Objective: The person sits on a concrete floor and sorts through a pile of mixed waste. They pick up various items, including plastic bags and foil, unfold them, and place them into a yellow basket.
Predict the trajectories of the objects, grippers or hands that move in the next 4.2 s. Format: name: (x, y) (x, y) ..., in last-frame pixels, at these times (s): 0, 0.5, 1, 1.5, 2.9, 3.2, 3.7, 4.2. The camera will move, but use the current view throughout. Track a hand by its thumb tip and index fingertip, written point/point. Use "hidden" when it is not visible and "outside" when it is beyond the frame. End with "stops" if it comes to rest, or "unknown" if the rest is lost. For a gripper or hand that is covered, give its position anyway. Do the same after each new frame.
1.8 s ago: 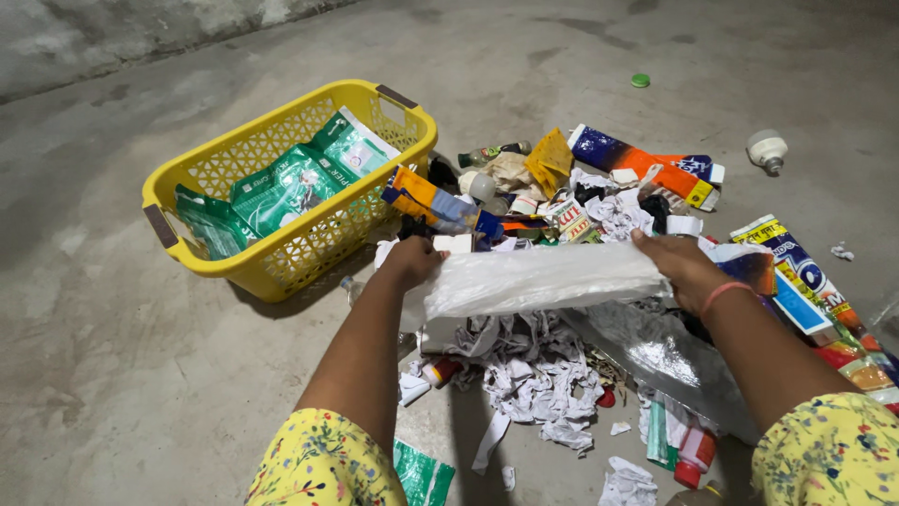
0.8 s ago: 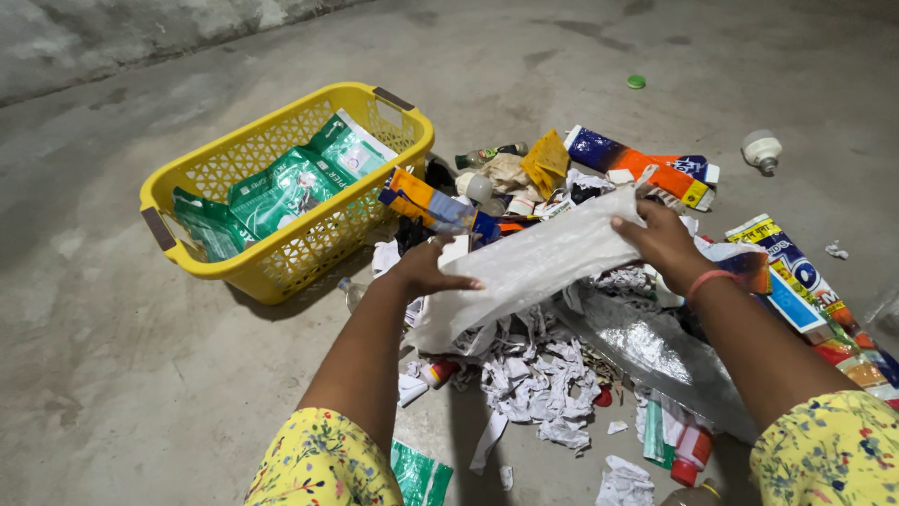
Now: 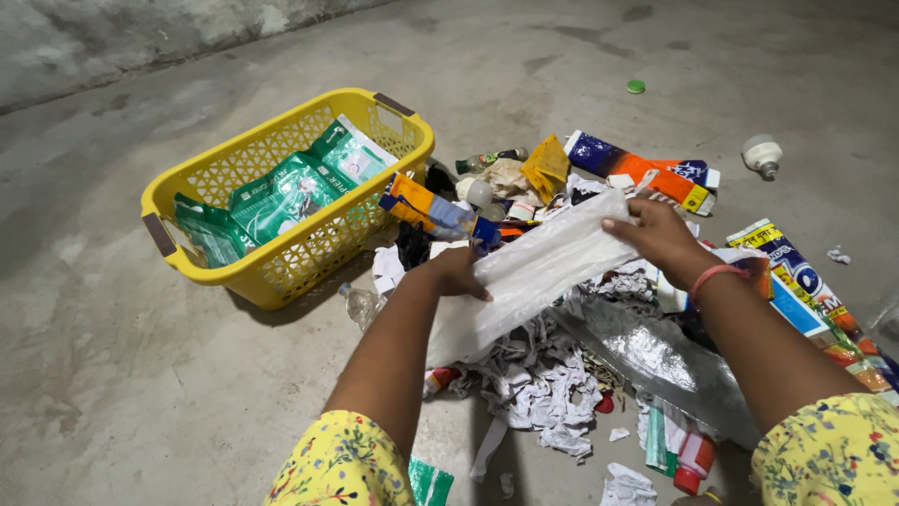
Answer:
white plastic bag: (534, 271) (545, 263) (554, 261) (546, 265) (530, 253) (535, 250) (539, 233) (534, 245)
left hand: (486, 301)/(476, 269) (481, 283)/(462, 260) (461, 273)/(447, 271) (452, 280)/(448, 280) (453, 248)/(468, 243) (470, 237)/(485, 232) (433, 206)/(452, 215) (532, 224)/(531, 235)
right hand: (606, 224)/(602, 219) (642, 234)/(639, 229) (652, 239)/(646, 238) (650, 262)/(646, 250) (555, 275)/(561, 204) (543, 293)/(539, 214) (579, 259)/(568, 212) (536, 252)/(538, 236)

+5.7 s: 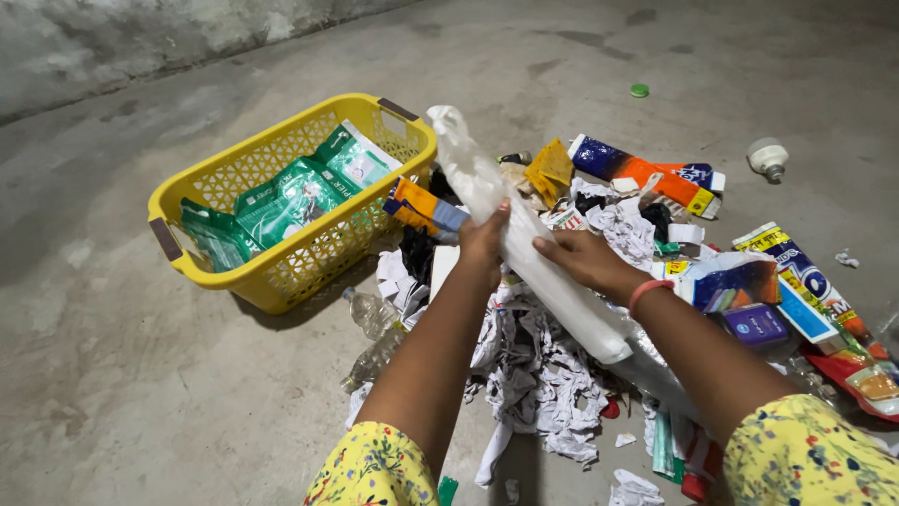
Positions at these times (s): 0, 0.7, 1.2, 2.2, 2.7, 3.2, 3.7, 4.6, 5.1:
white plastic bag: (523, 242) (564, 227) (549, 219) (542, 196) (550, 242) (547, 250) (556, 244) (565, 225) (578, 225)
left hand: (508, 203)/(505, 203) (556, 232)/(553, 234) (537, 242)/(536, 228) (553, 235)/(547, 207) (555, 285)/(559, 254) (552, 230)/(552, 226) (558, 255)/(561, 233) (553, 241)/(545, 203) (556, 248)/(564, 225)
right hand: (539, 244)/(538, 251) (575, 222)/(569, 226) (565, 233)/(562, 218) (579, 232)/(563, 236) (565, 207)/(552, 191) (564, 220)/(561, 194) (591, 188)/(579, 185) (610, 175)/(602, 167) (590, 203)/(592, 187)

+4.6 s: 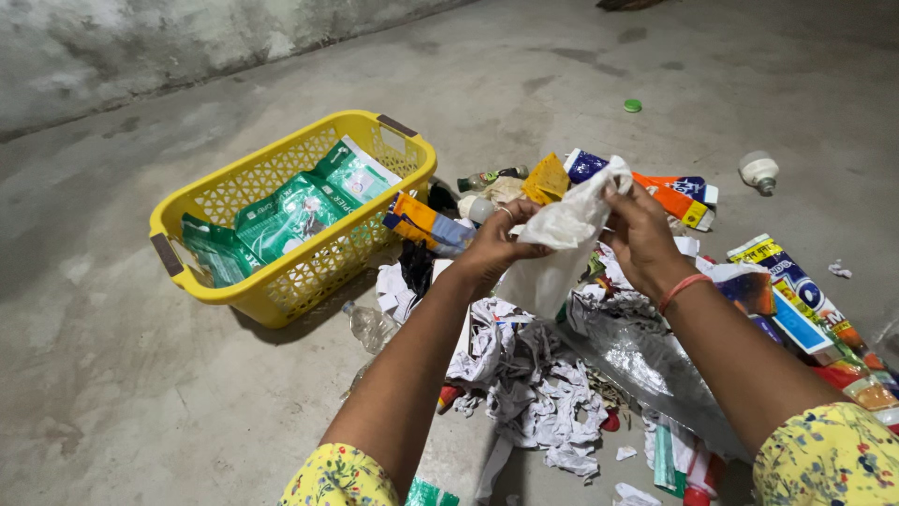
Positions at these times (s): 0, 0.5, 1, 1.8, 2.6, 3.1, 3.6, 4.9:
white plastic bag: (562, 239) (575, 239) (568, 261) (571, 271) (559, 254) (567, 258) (594, 250) (569, 260)
left hand: (550, 254)/(542, 217) (553, 261)/(561, 238) (547, 261)/(566, 228) (570, 248)/(573, 231) (566, 237)/(545, 186) (580, 226)/(551, 238) (569, 293)/(558, 295) (547, 218)/(553, 200)
right hand: (605, 190)/(598, 182) (586, 217)/(588, 201) (602, 223)/(589, 209) (582, 228)/(582, 214) (570, 218)/(568, 210) (589, 192)/(592, 201) (628, 182)/(632, 186) (580, 218)/(578, 206)

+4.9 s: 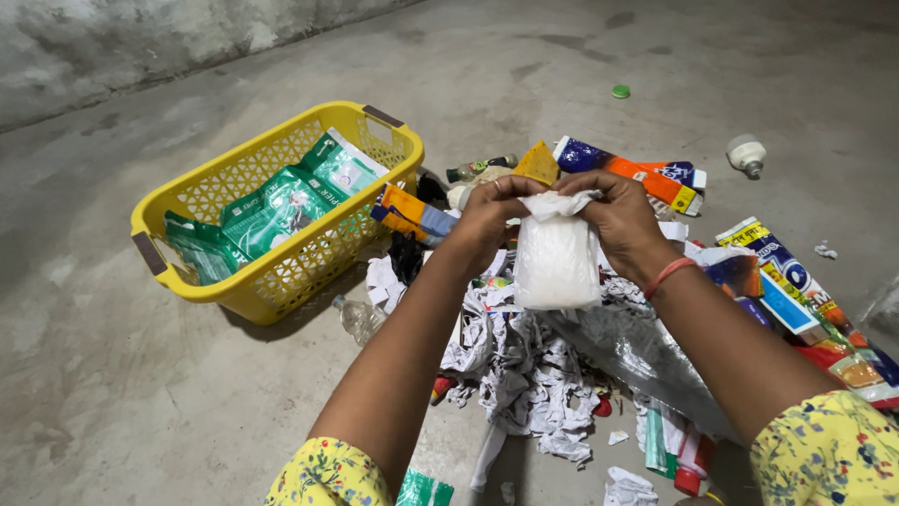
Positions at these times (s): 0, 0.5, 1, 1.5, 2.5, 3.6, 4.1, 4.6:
white plastic bag: (556, 250) (560, 247) (547, 231) (558, 231) (546, 218) stops
left hand: (533, 208)/(539, 189) (542, 197)/(545, 195) (537, 202)/(536, 183) (533, 206)/(539, 182) (531, 187)/(534, 199) (535, 192)/(535, 209) (540, 198)/(536, 203) (537, 220)/(536, 206)
right hand: (566, 207)/(564, 195) (569, 207)/(555, 196) (566, 193)/(556, 188) (568, 204)/(564, 176) (580, 192)/(558, 165) (563, 207)/(553, 190) (557, 202)/(549, 188) (557, 216)/(553, 198)

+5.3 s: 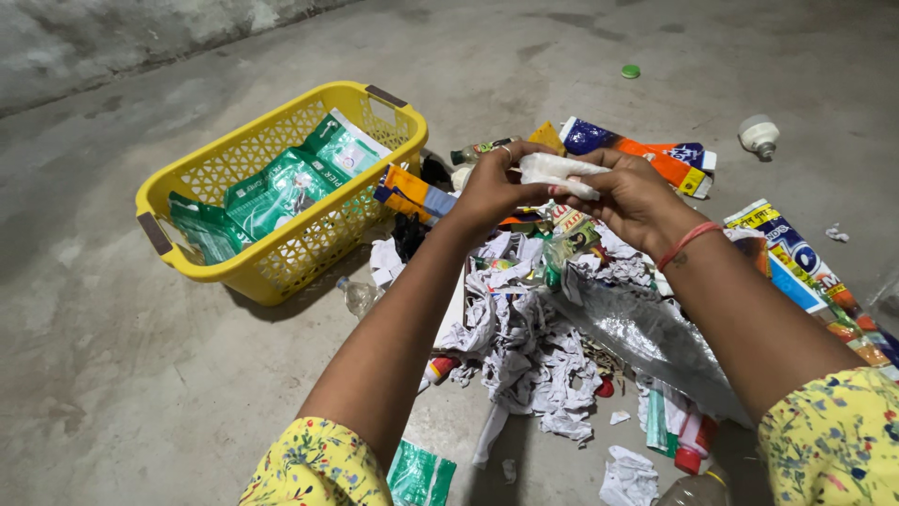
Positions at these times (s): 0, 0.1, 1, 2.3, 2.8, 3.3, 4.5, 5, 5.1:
white plastic bag: (559, 174) (556, 171) (570, 160) (543, 188) (550, 184) (537, 187) (387, 208) (323, 204) (320, 201)
left hand: (551, 191)/(550, 158) (547, 185)/(542, 155) (552, 183)/(536, 192) (522, 200)/(533, 178) (530, 189)/(537, 185) (534, 182)/(532, 183) (366, 204)/(365, 204) (307, 230)/(304, 214) (305, 229)/(304, 215)
right hand: (579, 174)/(572, 162) (581, 173)/(569, 159) (565, 168)/(574, 134) (560, 195)/(548, 172) (545, 203)/(552, 175) (538, 198)/(547, 191) (408, 215)/(393, 210) (343, 210)/(333, 204) (339, 211)/(333, 205)

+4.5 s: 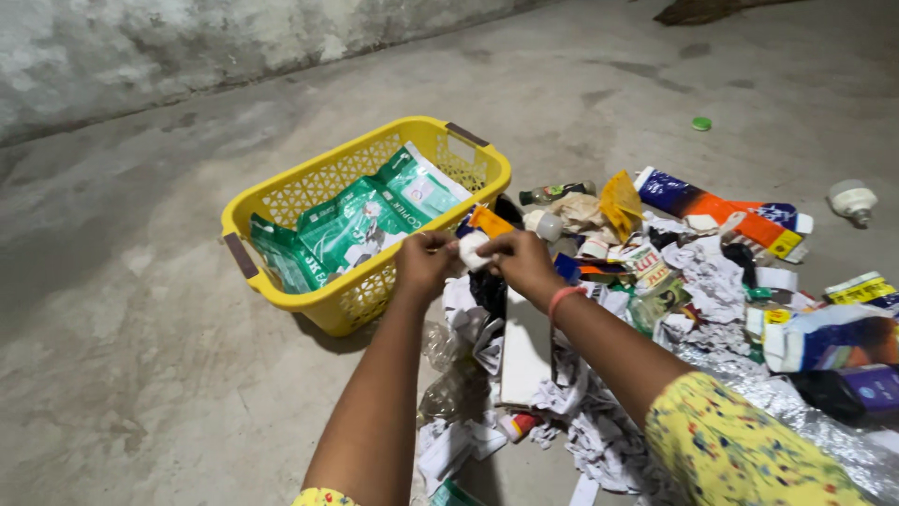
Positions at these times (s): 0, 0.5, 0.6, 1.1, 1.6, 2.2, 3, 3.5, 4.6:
white plastic bag: (475, 250) (402, 239) (398, 235) (385, 241) hidden hidden hidden hidden hidden
crumpled white paper scrap: hidden hidden hidden hidden hidden hidden hidden (625, 318) (581, 291)
left hand: (455, 244)/(452, 244) (386, 265)/(384, 247) (385, 263)/(384, 249) (385, 274)/(374, 260) (409, 282)/(396, 267) (554, 308)/(538, 284) (633, 370)/(622, 348) (619, 365)/(597, 343) (590, 347)/(578, 322)
right hand: (496, 259)/(480, 252) (422, 246)/(412, 240) (417, 247)/(410, 240) (399, 248)/(387, 241) (452, 250)/(439, 247) (567, 290)/(552, 288) (694, 339)/(680, 332) (639, 351)/(628, 336) (570, 302)/(577, 293)

